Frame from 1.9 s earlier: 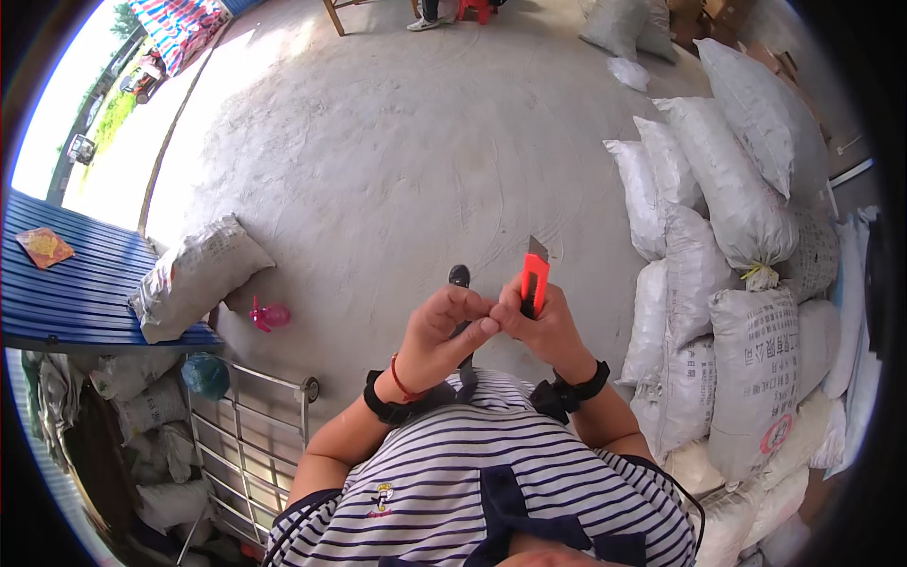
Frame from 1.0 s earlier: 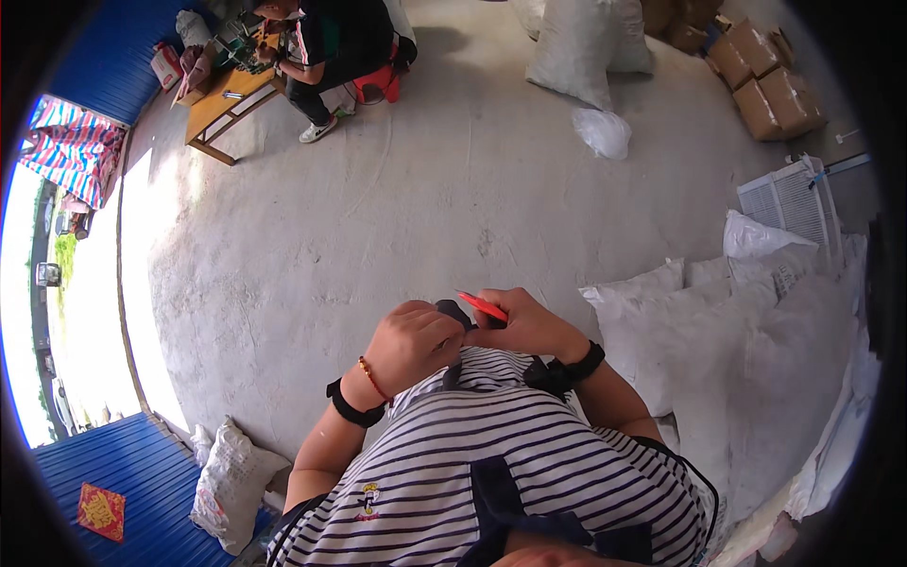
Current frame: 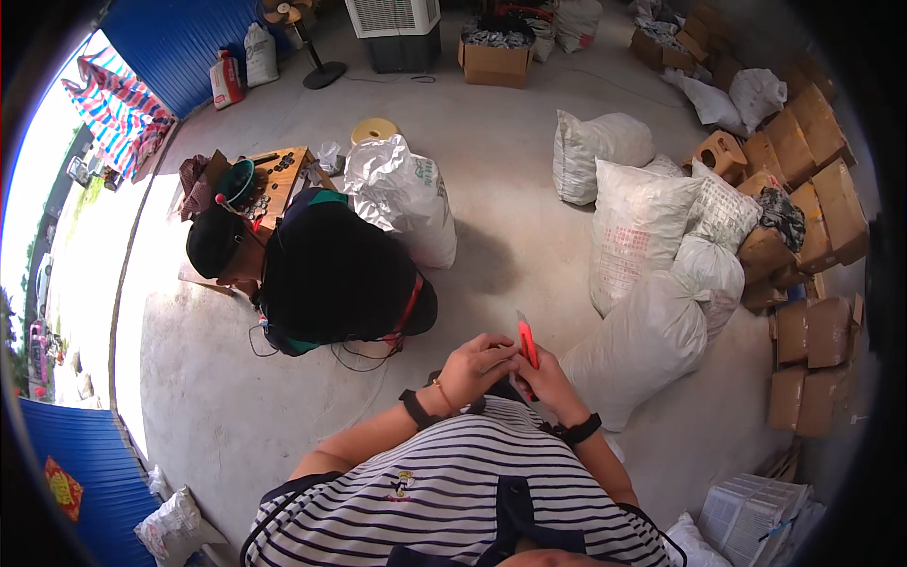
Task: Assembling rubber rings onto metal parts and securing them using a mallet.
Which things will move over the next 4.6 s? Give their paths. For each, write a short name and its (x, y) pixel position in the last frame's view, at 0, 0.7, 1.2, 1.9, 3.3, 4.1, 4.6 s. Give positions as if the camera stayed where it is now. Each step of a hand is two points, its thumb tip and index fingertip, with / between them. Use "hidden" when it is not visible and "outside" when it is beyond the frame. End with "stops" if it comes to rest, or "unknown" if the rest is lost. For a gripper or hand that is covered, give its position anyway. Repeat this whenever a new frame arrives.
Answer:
red utility knife: (527, 342) (554, 115) (422, 42) (329, 73) (290, 140) (301, 130) (301, 135)
black round cap: hidden hidden hidden (271, 137) (273, 128) (278, 116) (278, 125)
left hand: (511, 368)/(515, 354) (490, 113)/(483, 111) (415, 90)/(407, 97) (356, 113)/(355, 122) (299, 150)/(294, 153) (303, 138)/(298, 137) (305, 141)/(300, 142)
right hand: (513, 355)/(508, 359) (544, 111)/(543, 115) (414, 43)/(416, 48) (327, 79)/(333, 78) (293, 140)/(289, 144) (307, 127)/(296, 132) (307, 131)/(296, 137)

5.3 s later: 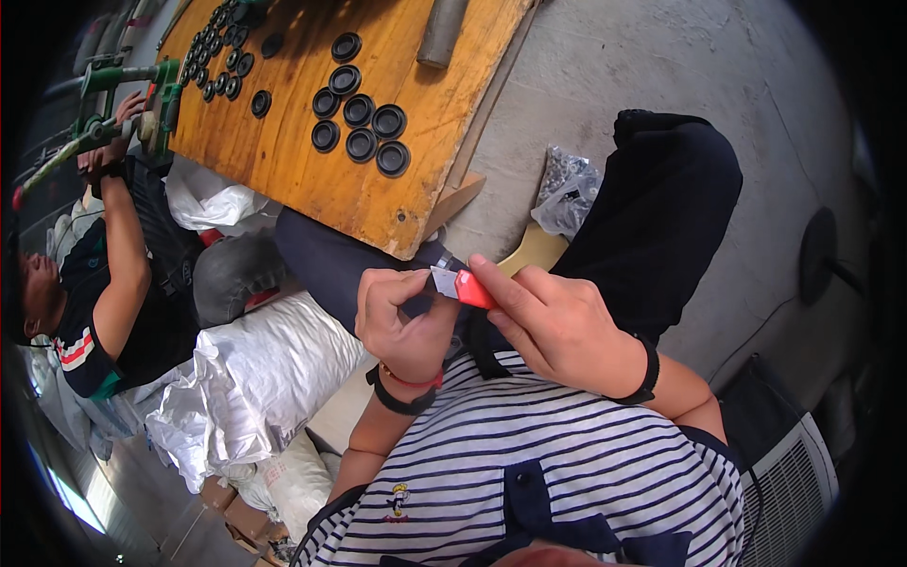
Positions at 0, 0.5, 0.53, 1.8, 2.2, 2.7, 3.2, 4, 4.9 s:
red utility knife: (475, 291) (515, 252) (521, 250) (503, 295) (500, 297) (523, 317) (498, 288) (494, 290) (514, 284)
black round cap: (437, 269) (435, 262) (438, 263) (450, 311) (464, 317) (465, 322) (458, 312) (456, 311) (432, 309)
left hand: (451, 278)/(421, 278) (434, 272)/(412, 268) (440, 273)/(428, 267) (476, 311)/(488, 314) (486, 317)/(493, 323) (486, 321)/(490, 332) (474, 309)/(484, 317) (471, 310)/(489, 311) (457, 295)/(457, 304)
right hand: (496, 322)/(475, 259) (524, 272)/(509, 244) (528, 266)/(510, 242) (496, 288)/(503, 296) (493, 289)/(506, 296) (513, 305)/(524, 317) (492, 285)/(502, 289) (489, 283)/(497, 292) (502, 294)/(514, 289)

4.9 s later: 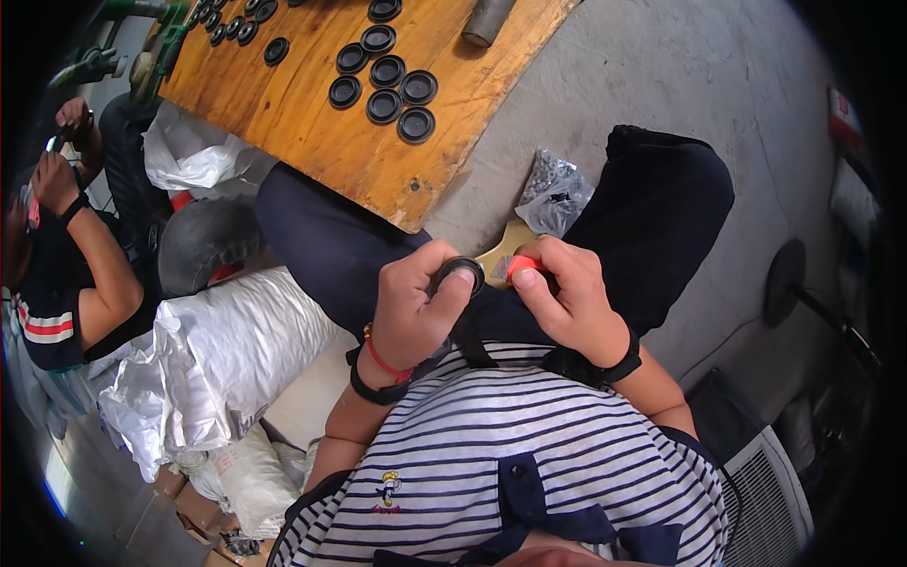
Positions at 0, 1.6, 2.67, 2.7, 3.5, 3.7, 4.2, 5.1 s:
red utility knife: (523, 266) (492, 20) (533, 209) (534, 210) (505, 214) (510, 220) (518, 263) (510, 206)
black round cap: (459, 278) hidden (377, 130) stops
black round cap: (377, 40) (377, 40) (507, 240) (508, 242) (489, 239) (494, 244) (456, 206) (472, 212)
left hand: (465, 273)/(462, 283) (387, 85)/(369, 67) (508, 230)/(504, 208) (510, 232)/(504, 209) (486, 225)/(475, 203) (490, 232)/(481, 208) (449, 183)/(436, 171) (464, 196)/(448, 185)
right hand: (512, 276)/(521, 273) outside (522, 204)/(543, 218) (521, 207)/(542, 221) (510, 203)/(517, 215) (509, 214)/(517, 228) (492, 273)/(510, 264) (508, 193)/(507, 209)

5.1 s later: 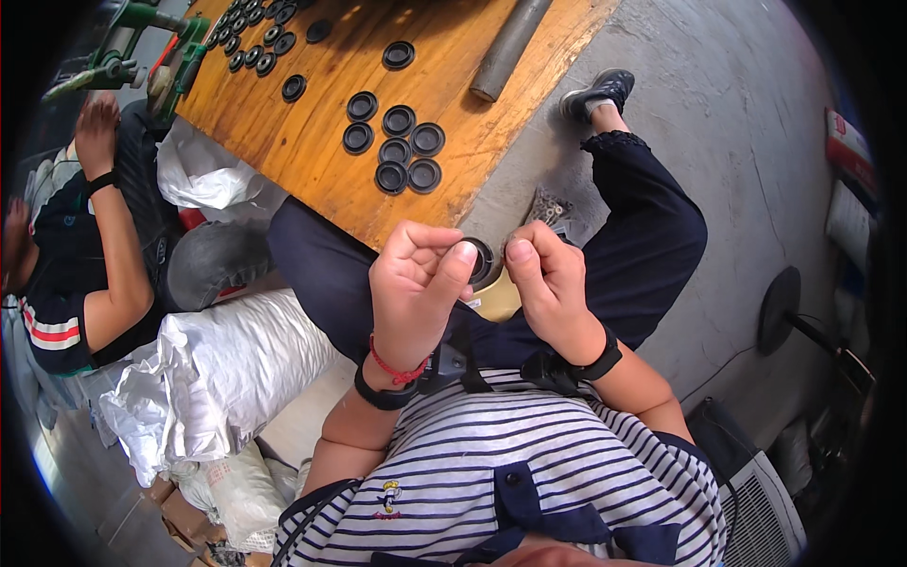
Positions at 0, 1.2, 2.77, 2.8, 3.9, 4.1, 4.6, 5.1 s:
red utility knife: (507, 252) (479, 27) stops
black round cap: (472, 261) (351, 123) stops
black round cap: (357, 137) (357, 137) (370, 85) (351, 94) stops
black round cap: (395, 152) (395, 152) (395, 117) (376, 125) (383, 110) stops
black round cap: (293, 88) (293, 88) (293, 88) (293, 88) (293, 88) (298, 91) (326, 113) (326, 113)
handful of metal bearings: hidden hidden hidden hidden hidden (544, 238) (495, 246) (365, 230)
left hand: (466, 249)/(451, 238) (323, 216)/(312, 220) (417, 200)/(401, 110) (415, 212)/(397, 119) (349, 157)/(327, 125) (328, 108)/(292, 85) (390, 220)/(469, 236) (342, 202)/(374, 189)
right hand: (505, 246)/(504, 259) (477, 313)/(482, 297) (552, 234)/(551, 236) (559, 236)/(561, 239) (525, 237)/(530, 238) (540, 232)/(546, 232) (472, 256)/(477, 236) (450, 197)/(445, 170)

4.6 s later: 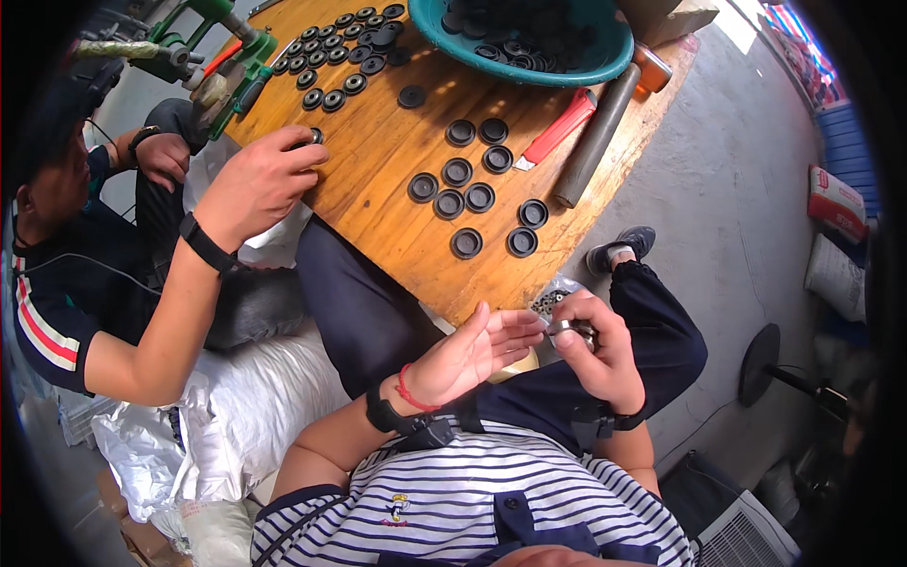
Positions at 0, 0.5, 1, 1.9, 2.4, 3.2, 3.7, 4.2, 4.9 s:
red utility knife: (558, 129) (558, 129) (558, 129) (558, 129) (558, 129) (557, 137) (526, 274) (524, 332) (522, 326)
black round cap: (522, 242) (522, 242) (522, 242) (523, 243) (524, 243) (458, 310) (460, 316) (492, 340) (485, 332)
handful of metal bearings: (570, 330) (448, 304) (441, 292) (408, 325) (426, 339) (434, 337) (447, 349) hidden hidden
small metal bearing: hidden (522, 269) (537, 247) (468, 240) stops
left hand: (479, 300)/(537, 318) (425, 274)/(462, 268) (432, 277)/(464, 256) (404, 281)/(409, 314) (426, 293)/(429, 330) (444, 297)/(476, 296) (456, 309)/(466, 323) (492, 335)/(489, 354) (483, 327)/(485, 350)
right hand: (551, 338)/(555, 321) (525, 284)/(530, 263) (538, 267)/(549, 244) (477, 257)/(482, 235) (504, 256)/(533, 232) (566, 149)/(541, 120) (540, 289)/(516, 250) (513, 348)/(516, 314) (507, 339)/(518, 314)

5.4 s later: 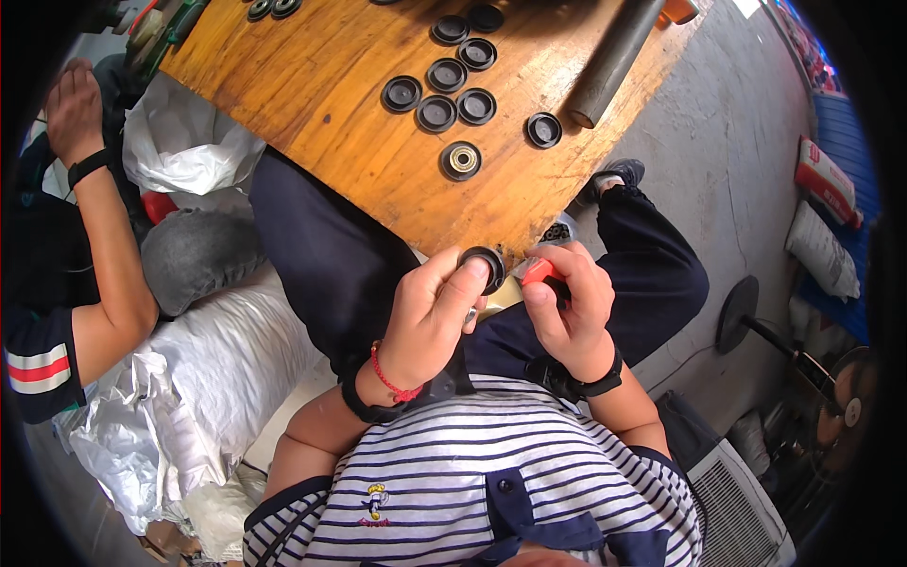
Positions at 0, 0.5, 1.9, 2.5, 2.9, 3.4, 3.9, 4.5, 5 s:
red utility knife: (539, 272) (561, 288) (558, 34) stops
black round cap: (480, 269) (483, 263) (497, 204) stops
handful of metal bearings: (471, 320) hidden (453, 316) (437, 285) (464, 253) (439, 251) (446, 254) (436, 250) (419, 227)
small metal bearing: hidden hidden hidden hidden hidden (545, 168) (550, 134) hidden hidden
left hand: (477, 261)/(484, 289) (479, 256)/(477, 283) (462, 256)/(495, 289) (436, 227)/(489, 260) (470, 249)/(502, 234) (483, 241)/(489, 215) (450, 210)/(482, 211) (435, 223)/(483, 185) (414, 192)/(467, 163)
right hand: (513, 286)/(532, 256) (506, 317)/(535, 274) (480, 305)/(475, 264) (507, 224)/(511, 189) (512, 228)/(515, 187) (541, 195)/(551, 160) (555, 149)/(565, 127) (477, 255)/(466, 211) (499, 127)/(502, 95)

